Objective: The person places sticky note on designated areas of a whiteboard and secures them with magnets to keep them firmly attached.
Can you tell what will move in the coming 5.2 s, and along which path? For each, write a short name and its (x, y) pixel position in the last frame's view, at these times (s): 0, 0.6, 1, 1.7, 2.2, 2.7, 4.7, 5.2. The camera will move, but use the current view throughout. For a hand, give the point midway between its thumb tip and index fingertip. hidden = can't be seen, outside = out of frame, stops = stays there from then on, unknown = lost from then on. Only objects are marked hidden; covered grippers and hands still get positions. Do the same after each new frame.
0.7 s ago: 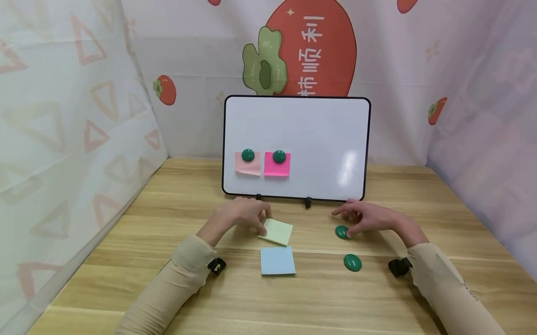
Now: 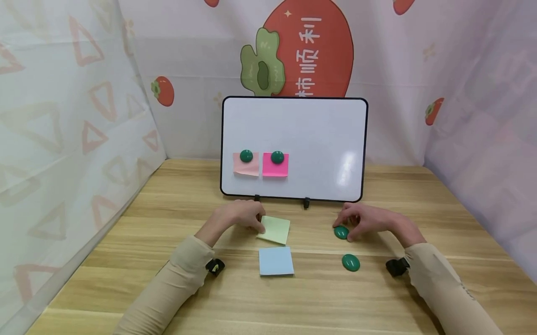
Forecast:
light green sticky note: (274, 230) (275, 227) (276, 224) (282, 215) (285, 207) (294, 193) (307, 165) (307, 167)
round green magnet: (341, 233) (341, 232) (339, 231) (337, 229) (335, 223) (334, 223) (333, 217) (325, 185)
left hand: (260, 232) (261, 228) (264, 222) (269, 213) (271, 207) (280, 193) (296, 163) (296, 163)
right hand: (342, 234) (341, 234) (339, 233) (337, 231) (335, 226) (334, 225) (331, 218) (325, 187)

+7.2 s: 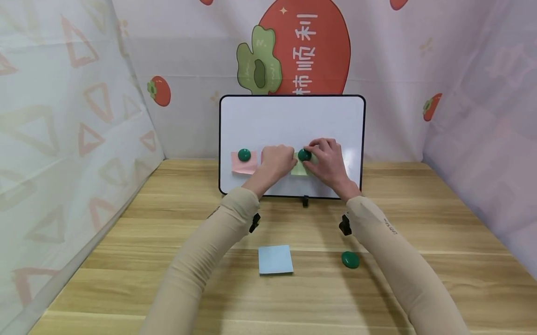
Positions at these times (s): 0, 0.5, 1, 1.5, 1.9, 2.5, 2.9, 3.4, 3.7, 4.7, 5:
left hand: (291, 161) (295, 156) (294, 160) (286, 171) (274, 185) (264, 198) (263, 206) (265, 225) (265, 239) (262, 253) (264, 250)
right hand: (305, 155) (306, 155) (307, 158) (311, 172) (311, 181) (314, 198) (319, 210) (325, 225) (332, 239) (348, 259) (345, 257)

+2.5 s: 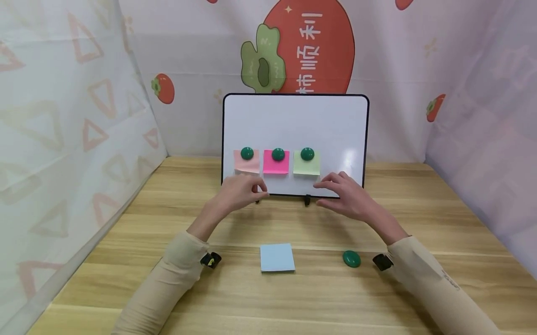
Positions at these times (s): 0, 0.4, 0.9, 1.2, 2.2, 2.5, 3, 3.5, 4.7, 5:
light blue sticky note: (277, 258) (277, 258) (277, 258) (277, 258) (276, 255) (278, 252) (275, 246) (276, 246) (281, 248) (281, 251)
left hand: (267, 196) (265, 205) (267, 223) (267, 237) (264, 251) (266, 248) (264, 244) (260, 243) (266, 248) (268, 247)
right hand: (317, 197) (321, 209) (327, 225) (334, 238) (349, 258) stops

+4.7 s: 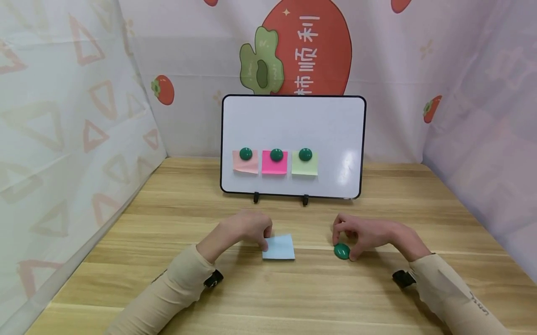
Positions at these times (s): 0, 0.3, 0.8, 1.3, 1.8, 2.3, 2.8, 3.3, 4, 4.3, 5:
light blue sticky note: (279, 248) (279, 250) (285, 247) (287, 241) (288, 233) (297, 217) (307, 194) (319, 182) (331, 169) (335, 165) (333, 165)
round green magnet: (342, 251) (342, 251) (342, 251) (341, 250) (338, 246) (335, 241) (334, 240) (334, 239) (333, 240) (332, 239) (333, 234)
left hand: (264, 247) (266, 246) (272, 242) (274, 236) (276, 229) (285, 214) (296, 192) (308, 178) (323, 163) (327, 158) (324, 156)
right hand: (345, 255) (346, 255) (345, 255) (343, 254) (339, 249) (336, 245) (335, 243) (334, 243) (334, 244) (334, 243) (334, 238)

